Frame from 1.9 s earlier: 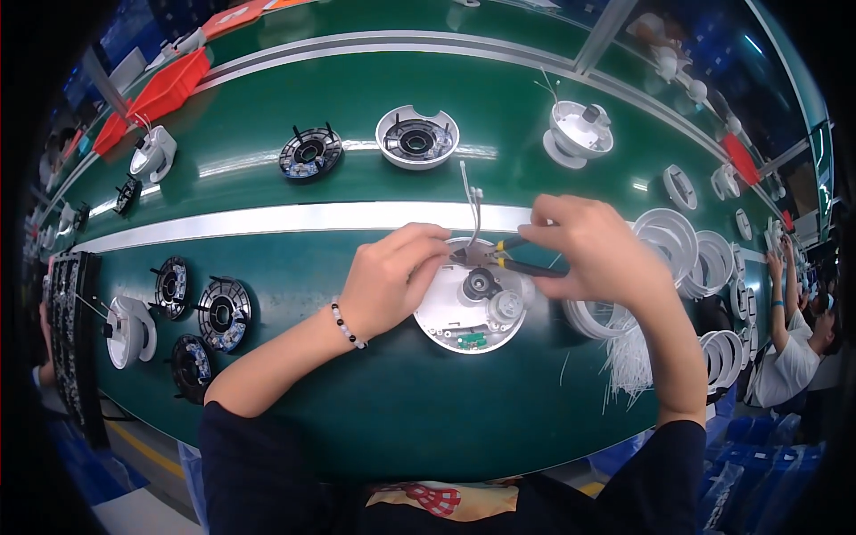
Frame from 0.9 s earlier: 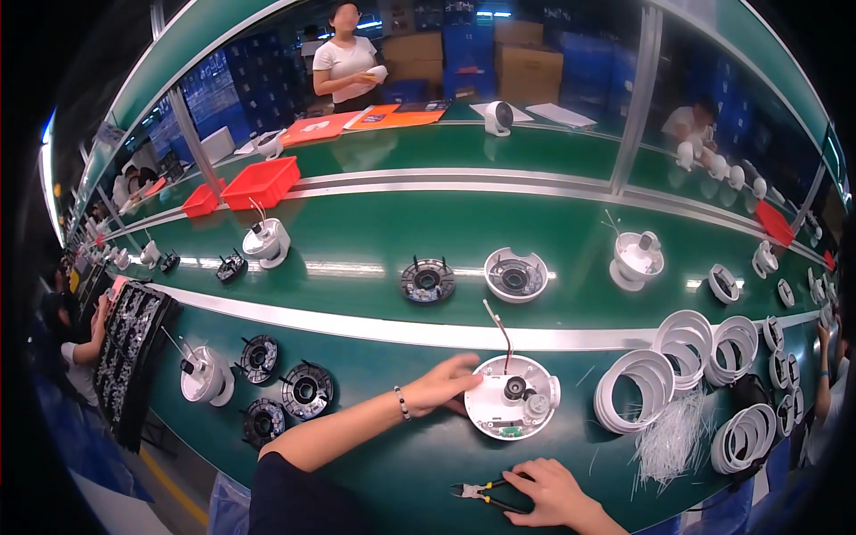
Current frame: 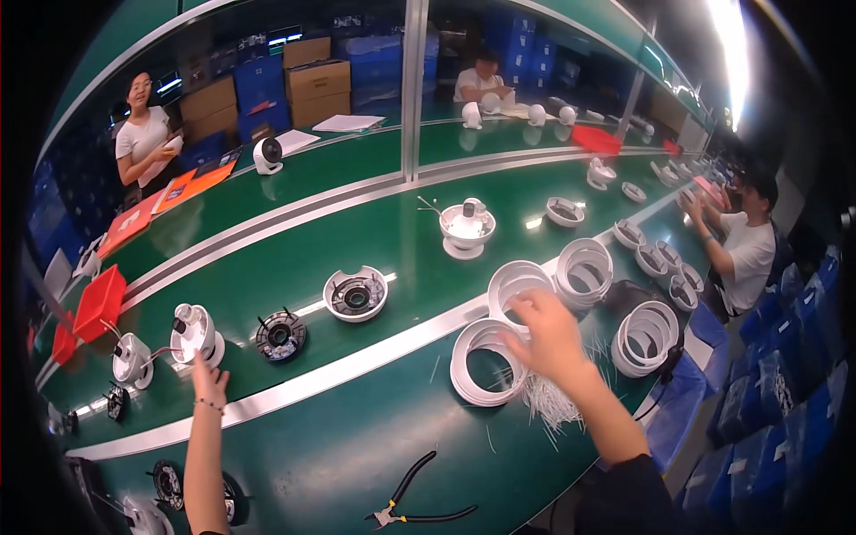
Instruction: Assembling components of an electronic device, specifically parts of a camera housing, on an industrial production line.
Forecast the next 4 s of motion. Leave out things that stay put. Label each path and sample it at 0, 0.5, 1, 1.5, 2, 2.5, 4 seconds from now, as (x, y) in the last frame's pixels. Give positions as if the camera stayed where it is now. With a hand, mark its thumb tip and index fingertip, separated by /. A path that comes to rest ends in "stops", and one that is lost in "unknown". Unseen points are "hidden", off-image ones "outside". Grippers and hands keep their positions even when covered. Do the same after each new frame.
black disc with circuit board: (281, 336) (277, 338) (240, 335) (233, 357) (239, 357) (238, 377) (218, 431)
white plastic housing ring: (490, 358) (447, 330) (347, 477) (347, 477) (346, 444) (326, 367) (247, 418)
left hand: (196, 346)/(205, 351) (264, 336)/(262, 328) (256, 346)/(240, 329) (256, 369)/(237, 348) (255, 373)/(236, 353) (258, 397)/(239, 379) (181, 419)/(207, 401)
right hand: (506, 337)/(513, 313) (491, 334)/(490, 295) (374, 474)/(360, 421) (366, 505)/(314, 438) (357, 489)/(340, 406) (295, 402)/(329, 327) (229, 469)/(201, 381)

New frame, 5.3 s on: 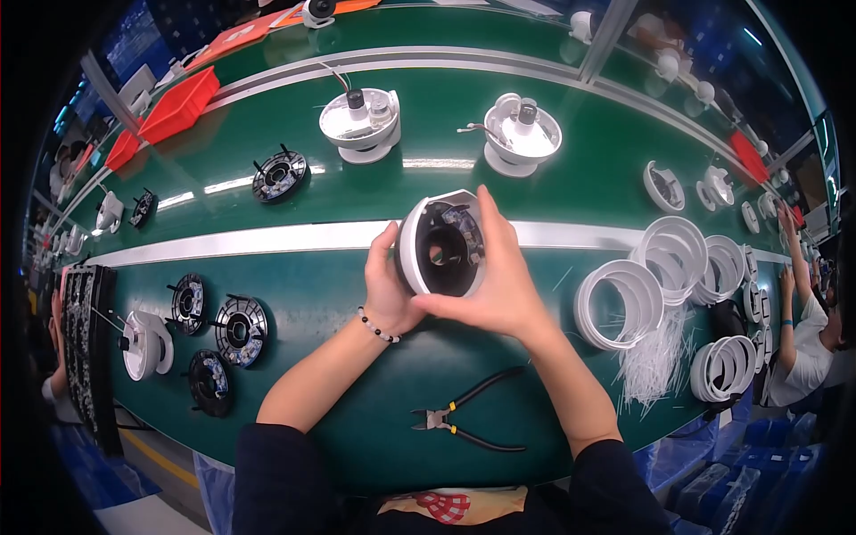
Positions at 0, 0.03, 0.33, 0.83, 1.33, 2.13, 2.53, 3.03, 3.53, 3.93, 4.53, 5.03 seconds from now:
black disc with circuit board: (443, 250) (442, 249) (416, 261) (380, 265) (339, 268) (183, 185) stops
white plastic housing ring: (443, 246) (442, 245) (415, 257) (382, 262) (338, 265) (182, 184) stops
black disc with circuit board: (280, 175) (280, 175) (280, 175) (280, 175) (280, 175) (280, 175) (297, 170) (244, 167) (225, 197) (221, 204) (215, 243) (195, 251)
white plastic housing ring: (618, 305) (618, 305) (618, 305) (618, 305) (618, 305) (618, 305) (535, 309) (490, 254) (321, 318) (352, 221) (246, 239) (222, 246)
left hand: (391, 220)/(446, 215) (391, 218)/(450, 216) (369, 211)/(439, 218) (370, 239)/(413, 230) (321, 232)/(362, 227) (200, 175)/(193, 166) (307, 167)/(295, 143) (276, 167)/(276, 150) (268, 212)/(251, 181) (264, 219)/(242, 181) (224, 214)/(273, 209) (206, 229)/(258, 216)
right hand: (420, 310)/(481, 192) (418, 306)/(484, 194) (407, 314)/(453, 199) (385, 317)/(418, 197) (349, 327)/(380, 209) (536, 348)/(553, 313) (578, 274)/(586, 264) (531, 246)/(530, 214) (342, 365)/(315, 269) (313, 269)/(382, 186) (241, 304)/(278, 192) (238, 301)/(215, 188)

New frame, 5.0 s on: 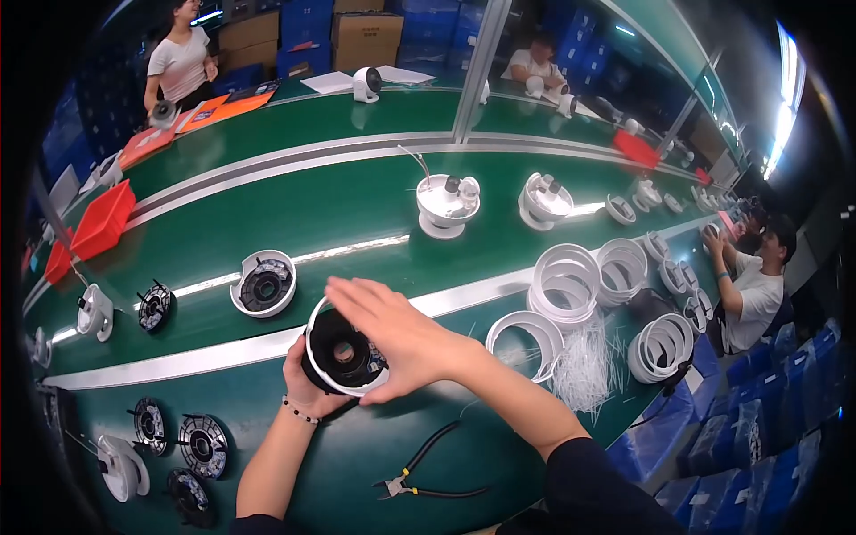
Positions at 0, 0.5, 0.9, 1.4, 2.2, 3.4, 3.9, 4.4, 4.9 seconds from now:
black disc with circuit board: (342, 352) (325, 347) (322, 351) (287, 370) (229, 370) (194, 380) (172, 375) (217, 273) (222, 272)
white plastic housing ring: (349, 344) (330, 338) (328, 337) (292, 363) (254, 349) (189, 378) (172, 372) (220, 271) (222, 268)
black disc with circuit board: (155, 305) (155, 305) (155, 305) (155, 305) (155, 305) (155, 305) (155, 305) (155, 305) (172, 292)
white plastic housing ring: (524, 348) (524, 348) (524, 348) (524, 348) (524, 348) (524, 348) (524, 348) (524, 348) (499, 365)
left hand: (297, 334)/(347, 312) (264, 326)/(330, 314) (273, 322)/(326, 308) (251, 335)/(303, 320) (205, 333)/(264, 309) (166, 362)/(242, 337) (167, 366)/(209, 328) (206, 253)/(220, 248) (192, 264)/(185, 243)
right hand: (371, 394)/(335, 285) (324, 388)/(358, 282) (321, 390)/(352, 283) (299, 413)/(315, 310) (268, 387)/(306, 280) (219, 427)/(235, 310) (200, 416)/(226, 317) (422, 367)/(430, 321) (455, 358)/(454, 341)

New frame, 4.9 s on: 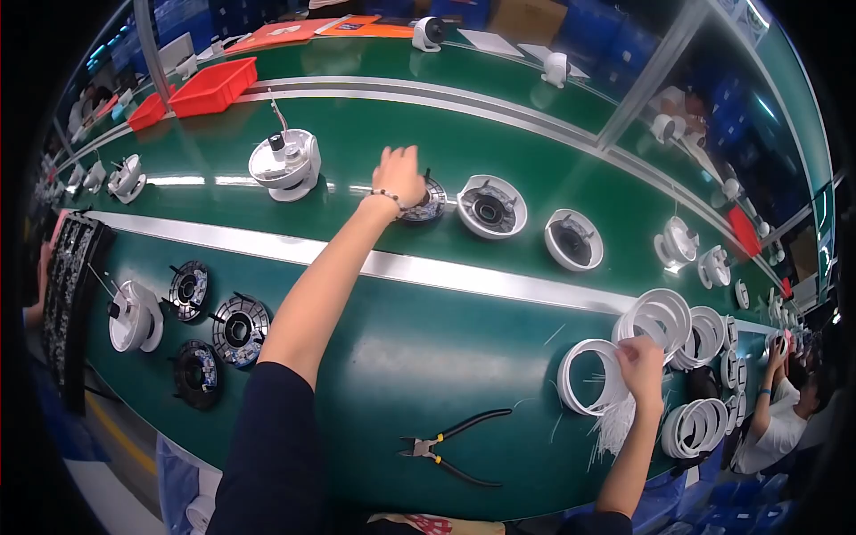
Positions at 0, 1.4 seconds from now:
black disc with circuit board: (420, 199) (353, 247)
white plastic housing ring: (593, 376) (445, 253)
left hand: (418, 177)/(416, 155) (366, 271)/(351, 234)
right hand: (617, 356)/(623, 345) (382, 262)/(455, 219)

